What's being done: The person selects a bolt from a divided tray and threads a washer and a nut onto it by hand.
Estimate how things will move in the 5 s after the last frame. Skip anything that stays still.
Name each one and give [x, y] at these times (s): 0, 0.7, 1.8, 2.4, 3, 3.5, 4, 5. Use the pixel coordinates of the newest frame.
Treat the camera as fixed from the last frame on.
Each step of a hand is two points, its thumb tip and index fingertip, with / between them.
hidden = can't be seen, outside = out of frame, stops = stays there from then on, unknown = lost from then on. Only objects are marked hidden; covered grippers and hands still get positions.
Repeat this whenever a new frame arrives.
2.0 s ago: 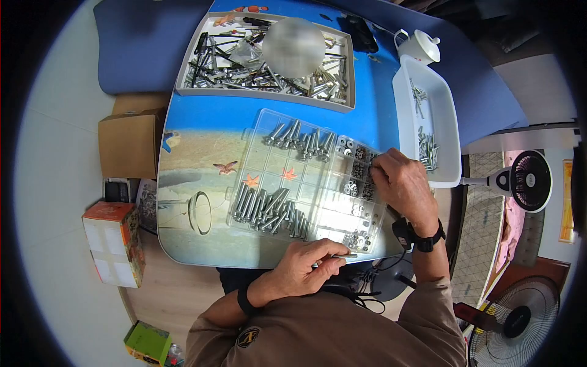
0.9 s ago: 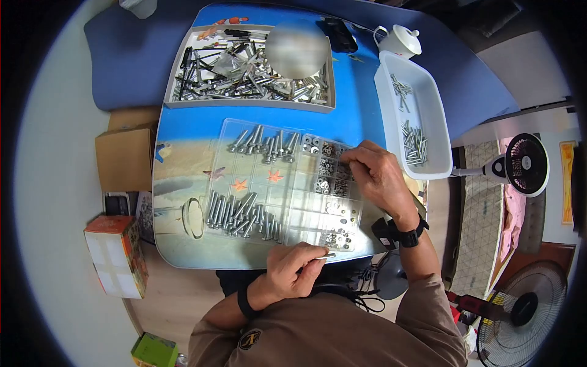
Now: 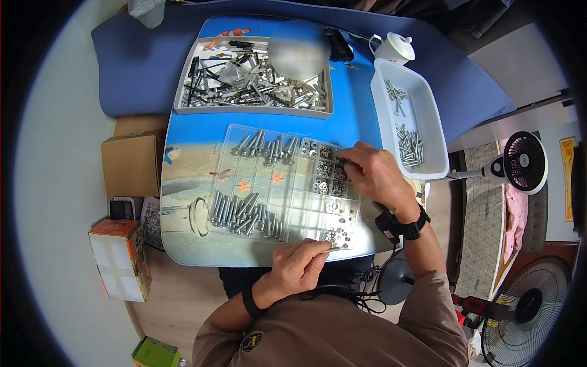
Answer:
silver steel bolt: [329, 250] [329, 248] [329, 245] [329, 244] [329, 245] [312, 234] [309, 233] [310, 241]
small silver nut: hidden hidden hidden hidden hidden [328, 211] [318, 228] hidden
left hand: [325, 251]/[327, 244] [325, 250]/[327, 244] [324, 249]/[327, 241] [324, 249]/[326, 241] [323, 249]/[325, 242] [313, 243]/[313, 236] [306, 240]/[309, 236] [308, 247]/[310, 247]
right hand: [353, 166]/[344, 156] [352, 166]/[346, 161] [354, 168]/[354, 162] [358, 167]/[353, 162] [355, 166]/[354, 161] [333, 210]/[335, 208] [323, 230]/[322, 227] [317, 243]/[317, 234]

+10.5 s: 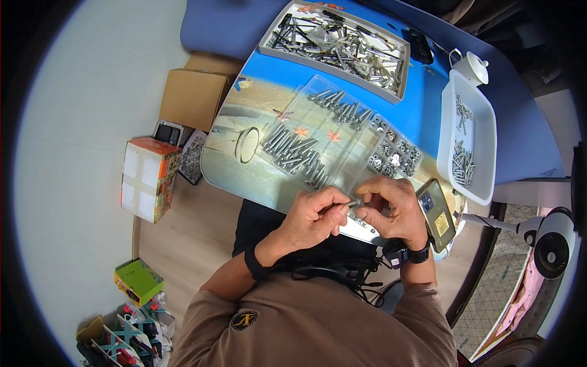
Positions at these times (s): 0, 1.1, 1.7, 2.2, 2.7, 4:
right hand: [357, 209]/[361, 200] [354, 211]/[358, 202] [353, 213]/[357, 201] [354, 214]/[360, 203] [353, 216]/[359, 204] [356, 223]/[361, 206]

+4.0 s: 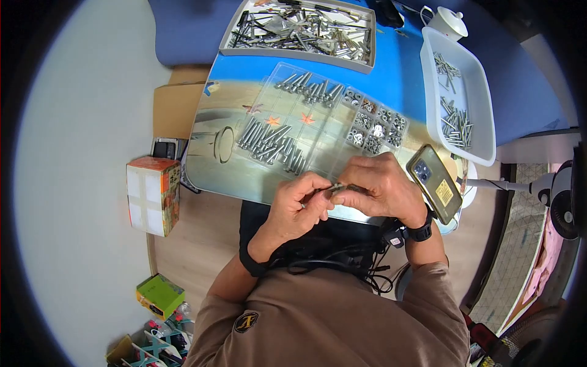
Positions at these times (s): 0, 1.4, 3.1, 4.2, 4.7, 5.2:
right hand: [338, 204]/[342, 185] [344, 190]/[345, 177] stops

